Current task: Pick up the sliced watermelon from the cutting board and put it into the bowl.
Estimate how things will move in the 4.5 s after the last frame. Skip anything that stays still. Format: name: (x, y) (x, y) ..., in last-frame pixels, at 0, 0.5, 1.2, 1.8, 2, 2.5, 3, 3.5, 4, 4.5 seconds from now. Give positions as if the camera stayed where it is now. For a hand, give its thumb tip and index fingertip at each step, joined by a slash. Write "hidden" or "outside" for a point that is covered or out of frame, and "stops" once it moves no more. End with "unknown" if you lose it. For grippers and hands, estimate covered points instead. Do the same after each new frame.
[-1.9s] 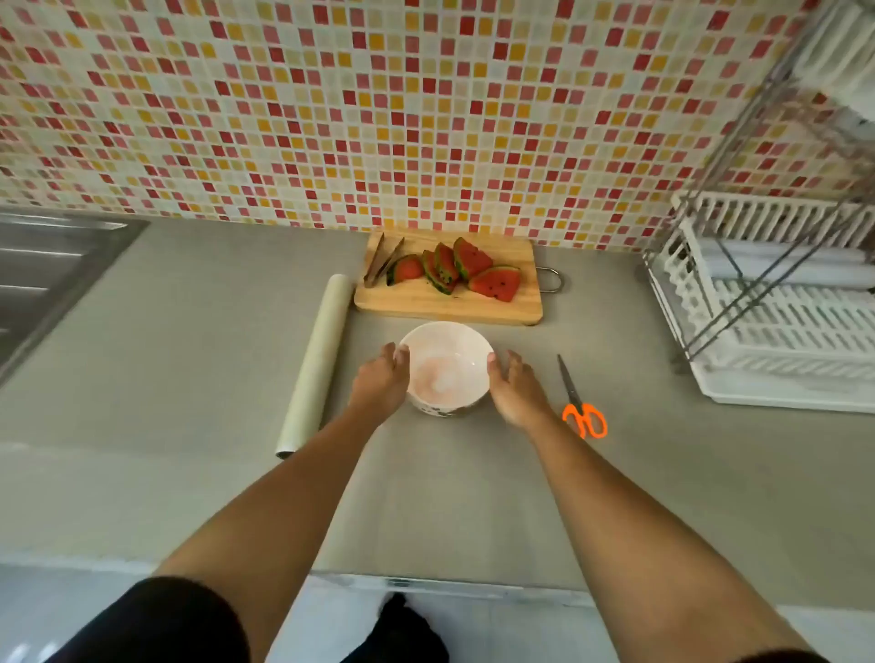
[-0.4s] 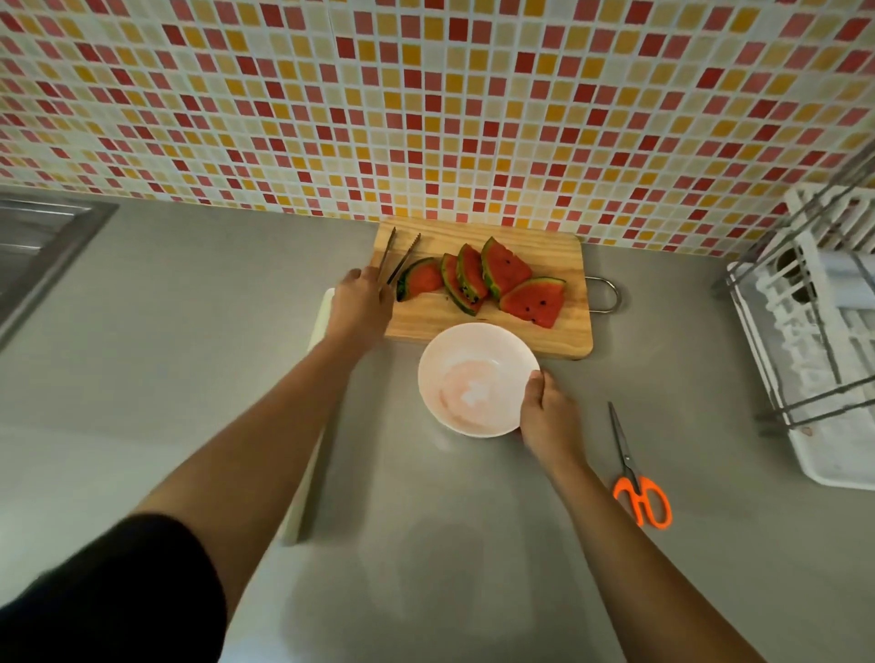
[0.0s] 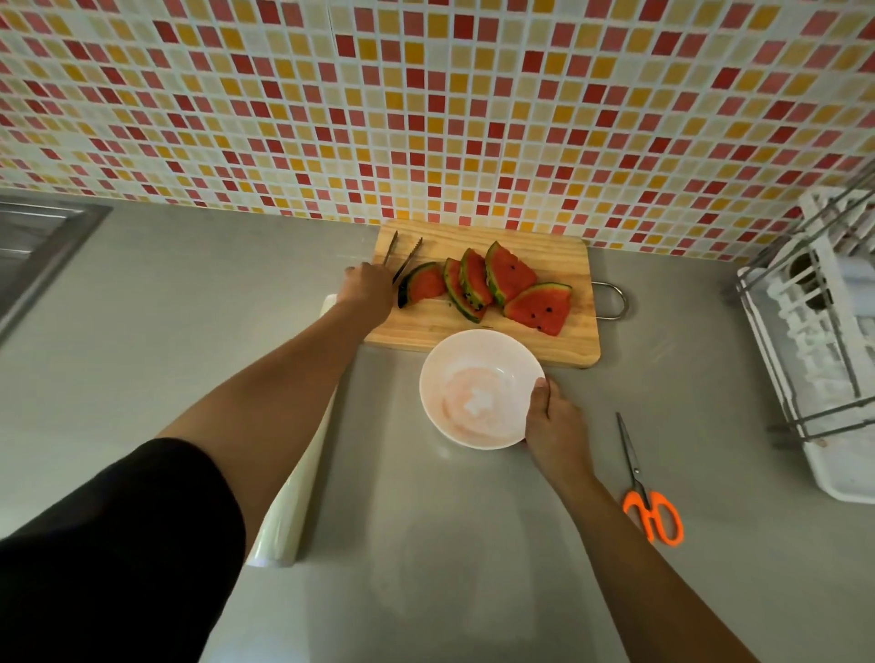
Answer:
metal tongs: (398, 262) (436, 260) (464, 273) (478, 287) (479, 284) (479, 278) (455, 312) (442, 405) (483, 300) (505, 300)
watermelon slice: (509, 273) (509, 273) (509, 273) (509, 273) (509, 273) (516, 269) (513, 300) (489, 410) stops
left hand: (381, 275)/(377, 278) (411, 273)/(413, 287) (442, 277)/(435, 280) (452, 284)/(453, 301) (451, 282)/(452, 299) (455, 284)/(460, 293) (405, 321)/(415, 335) (421, 385)/(400, 395) (462, 293)/(456, 302) (475, 295)/(468, 318)
right hand: (542, 380)/(529, 376) (542, 381)/(526, 383) (542, 380)/(526, 379) (544, 380)/(526, 379) (545, 381)/(526, 378) (544, 380)/(528, 377) (550, 380)/(525, 391) (552, 381)/(528, 387) (549, 382)/(526, 389) (549, 381)/(528, 395)

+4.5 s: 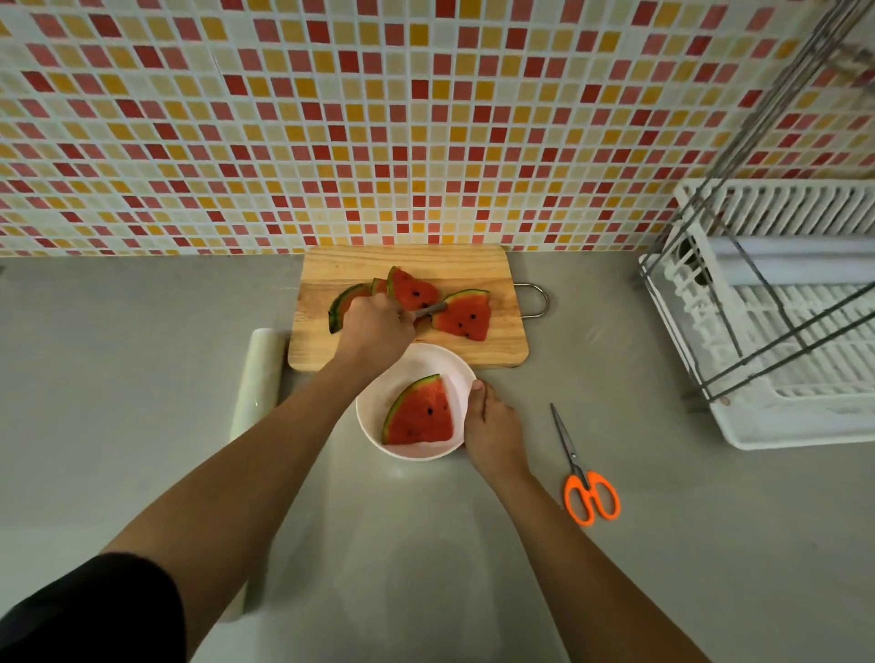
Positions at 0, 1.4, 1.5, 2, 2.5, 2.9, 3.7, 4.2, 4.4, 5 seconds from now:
metal tongs: (421, 313) (408, 316) (405, 312) (367, 433) (353, 396) (365, 312) (361, 303) (364, 405) (361, 394) (364, 322)
watermelon slice: (465, 314) (449, 304) (447, 296) (423, 410) (395, 413) stops
watermelon slice: (413, 290) (413, 290) (413, 290) (413, 290) (413, 290) (413, 290) (413, 286) (432, 414) stops
left hand: (399, 311)/(395, 333) (385, 321)/(385, 329) (377, 322)/(378, 336) (344, 435)/(348, 452) (349, 367)/(318, 397) (356, 318)/(352, 334) (341, 321)/(342, 329) (340, 404)/(346, 412) (333, 391)/(339, 397) (351, 338)/(349, 340)

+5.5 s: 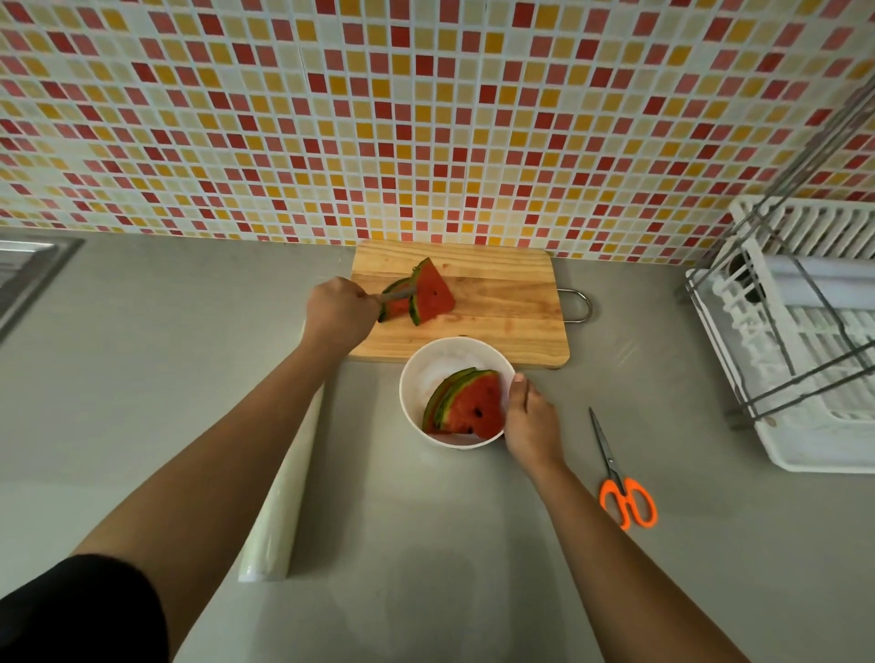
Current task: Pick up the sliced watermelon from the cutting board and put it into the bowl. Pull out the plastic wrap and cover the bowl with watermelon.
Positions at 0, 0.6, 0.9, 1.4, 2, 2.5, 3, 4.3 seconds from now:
metal tongs: (390, 297) (405, 322) (400, 314) (441, 380) (368, 302) (372, 336) (381, 319) (381, 286)
watermelon slice: (431, 293) (436, 306) (448, 305) (477, 401) stops
small watermelon slice: (395, 302) (395, 302) (395, 302) (395, 302) (395, 302) (395, 302) (417, 299) (423, 456)
left hand: (375, 295)/(371, 317) (385, 332)/(380, 343) (368, 320)/(372, 334) (415, 361)/(402, 372) (357, 309)/(357, 325) (361, 351)/(349, 331) (369, 327)/(366, 331) (371, 300)/(361, 307)

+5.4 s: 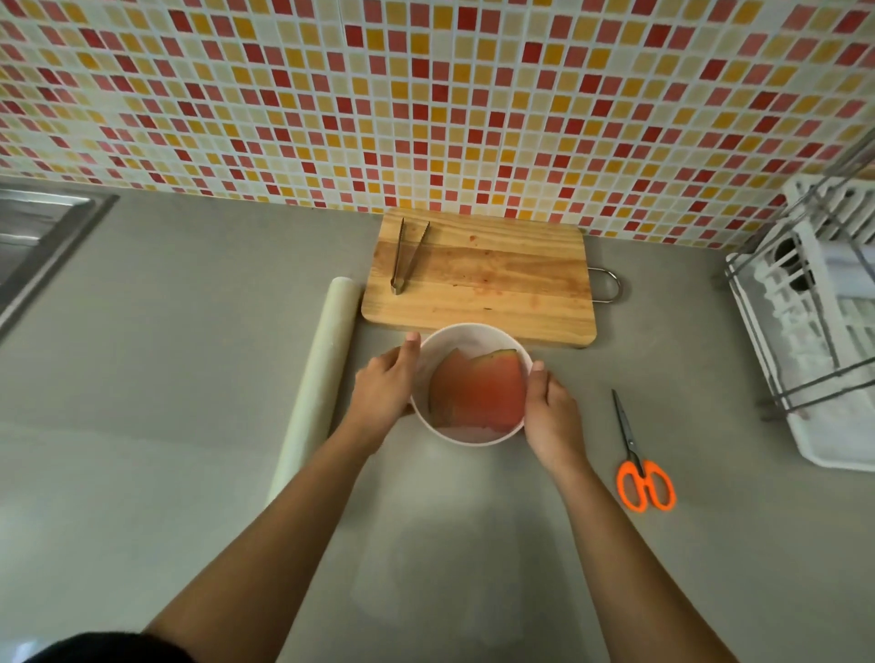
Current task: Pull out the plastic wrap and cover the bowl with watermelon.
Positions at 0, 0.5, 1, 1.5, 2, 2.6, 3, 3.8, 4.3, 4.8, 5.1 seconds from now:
white bowl: (472, 384) (464, 432) (464, 432) (472, 436) stops
roll of plastic wrap: (316, 391) (316, 391) (309, 406) (308, 370) (420, 318) (443, 342) (444, 311) (388, 221) (399, 143) (428, 135) (440, 142)
left hand: (414, 333)/(428, 359) (347, 371)/(364, 370) (320, 363)/(313, 389) (350, 374)/(314, 351) (463, 342)/(423, 264) (439, 288)/(449, 260) (451, 269)/(436, 217) (394, 218)/(385, 150) (402, 165)/(399, 92) (417, 164)/(404, 101) (419, 164)/(416, 110)
right hand: (540, 367)/(516, 386) (533, 405)/(513, 426) (532, 405)/(513, 422) (556, 349)/(540, 336) (471, 162)/(514, 152) (464, 177)/(499, 130) (512, 100)/(514, 115) (483, 141)/(490, 146) (436, 280)/(454, 278) (469, 323)/(482, 332) (470, 374)/(479, 381)

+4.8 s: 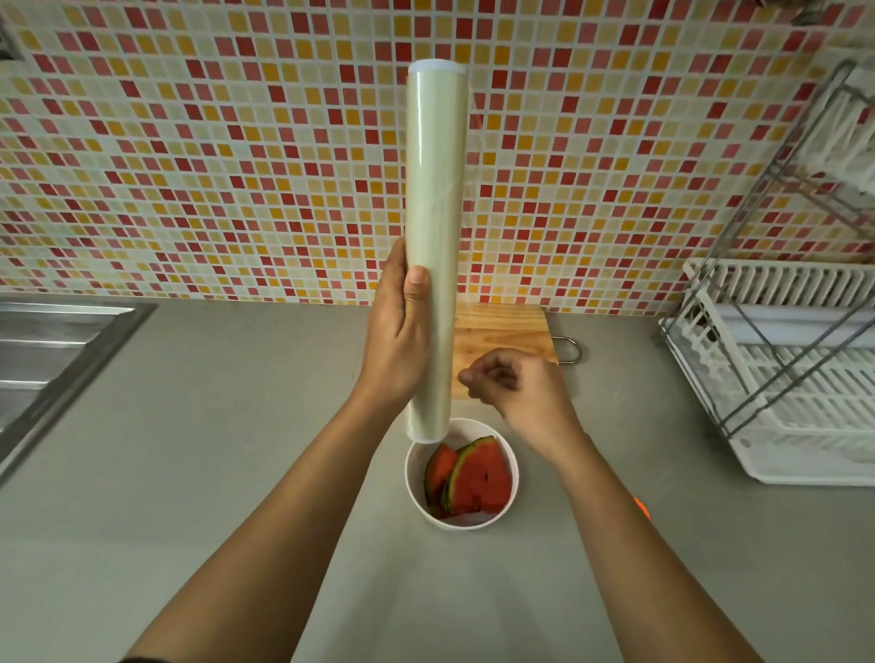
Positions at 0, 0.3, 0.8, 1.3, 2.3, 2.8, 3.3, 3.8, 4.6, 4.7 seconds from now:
roll of plastic wrap: (433, 254) (437, 255) (459, 379) (465, 402) (478, 389) (475, 393) (470, 430) (440, 462) (434, 481) (443, 478)
left hand: (421, 267)/(410, 233) (423, 267)/(417, 237) (438, 345)/(463, 340) (455, 373)/(454, 352) (470, 370)/(466, 341) (488, 373)/(471, 349) (490, 389)/(475, 412) (471, 426)/(446, 430) (462, 454)/(429, 442) (470, 456)/(434, 438)
right hand: (460, 367)/(470, 374) (464, 407)/(471, 411) (542, 339)/(509, 347) (502, 271)/(498, 286) (541, 251)/(536, 259) (518, 353)/(508, 376) (543, 394)/(536, 413) (529, 433)/(525, 453) (540, 441)/(541, 467) (543, 443)/(544, 468)

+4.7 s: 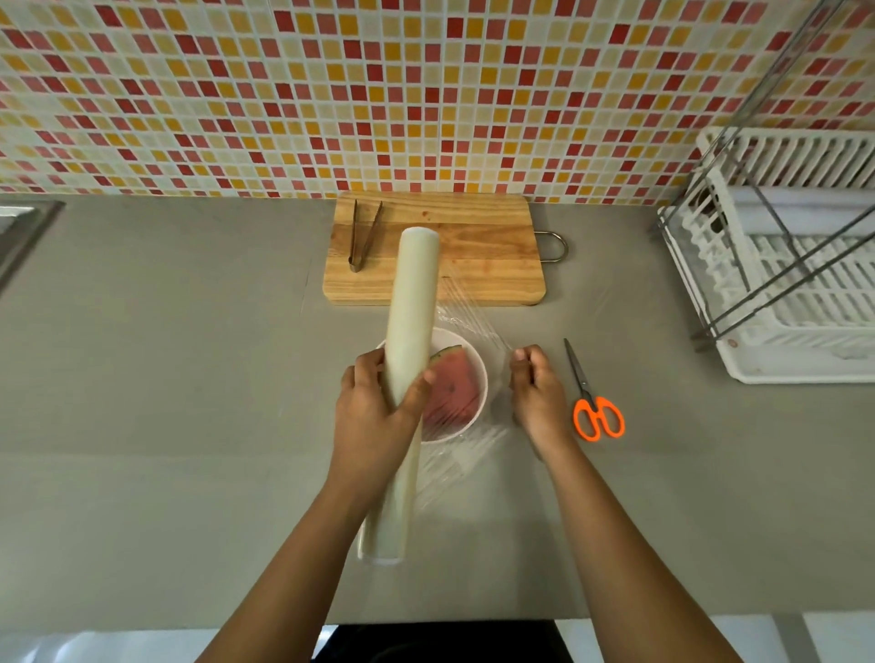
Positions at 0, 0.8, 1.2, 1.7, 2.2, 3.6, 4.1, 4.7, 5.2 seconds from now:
roll of plastic wrap: (403, 392) (435, 370) (383, 380) (367, 382) (367, 383) (368, 374) stops
left hand: (430, 369)/(391, 350) (461, 356)/(416, 331) (401, 354)/(368, 344) (379, 352)/(366, 356) (378, 352)/(366, 359) (380, 348)/(368, 357) stops
right hand: (517, 351)/(516, 377) (532, 346)/(527, 369) (493, 337)/(495, 360) (481, 340)/(473, 355) (491, 335)/(471, 357) (470, 448)/(470, 437) (451, 454)/(444, 448) (447, 444)/(427, 438) (443, 437)/(436, 440)

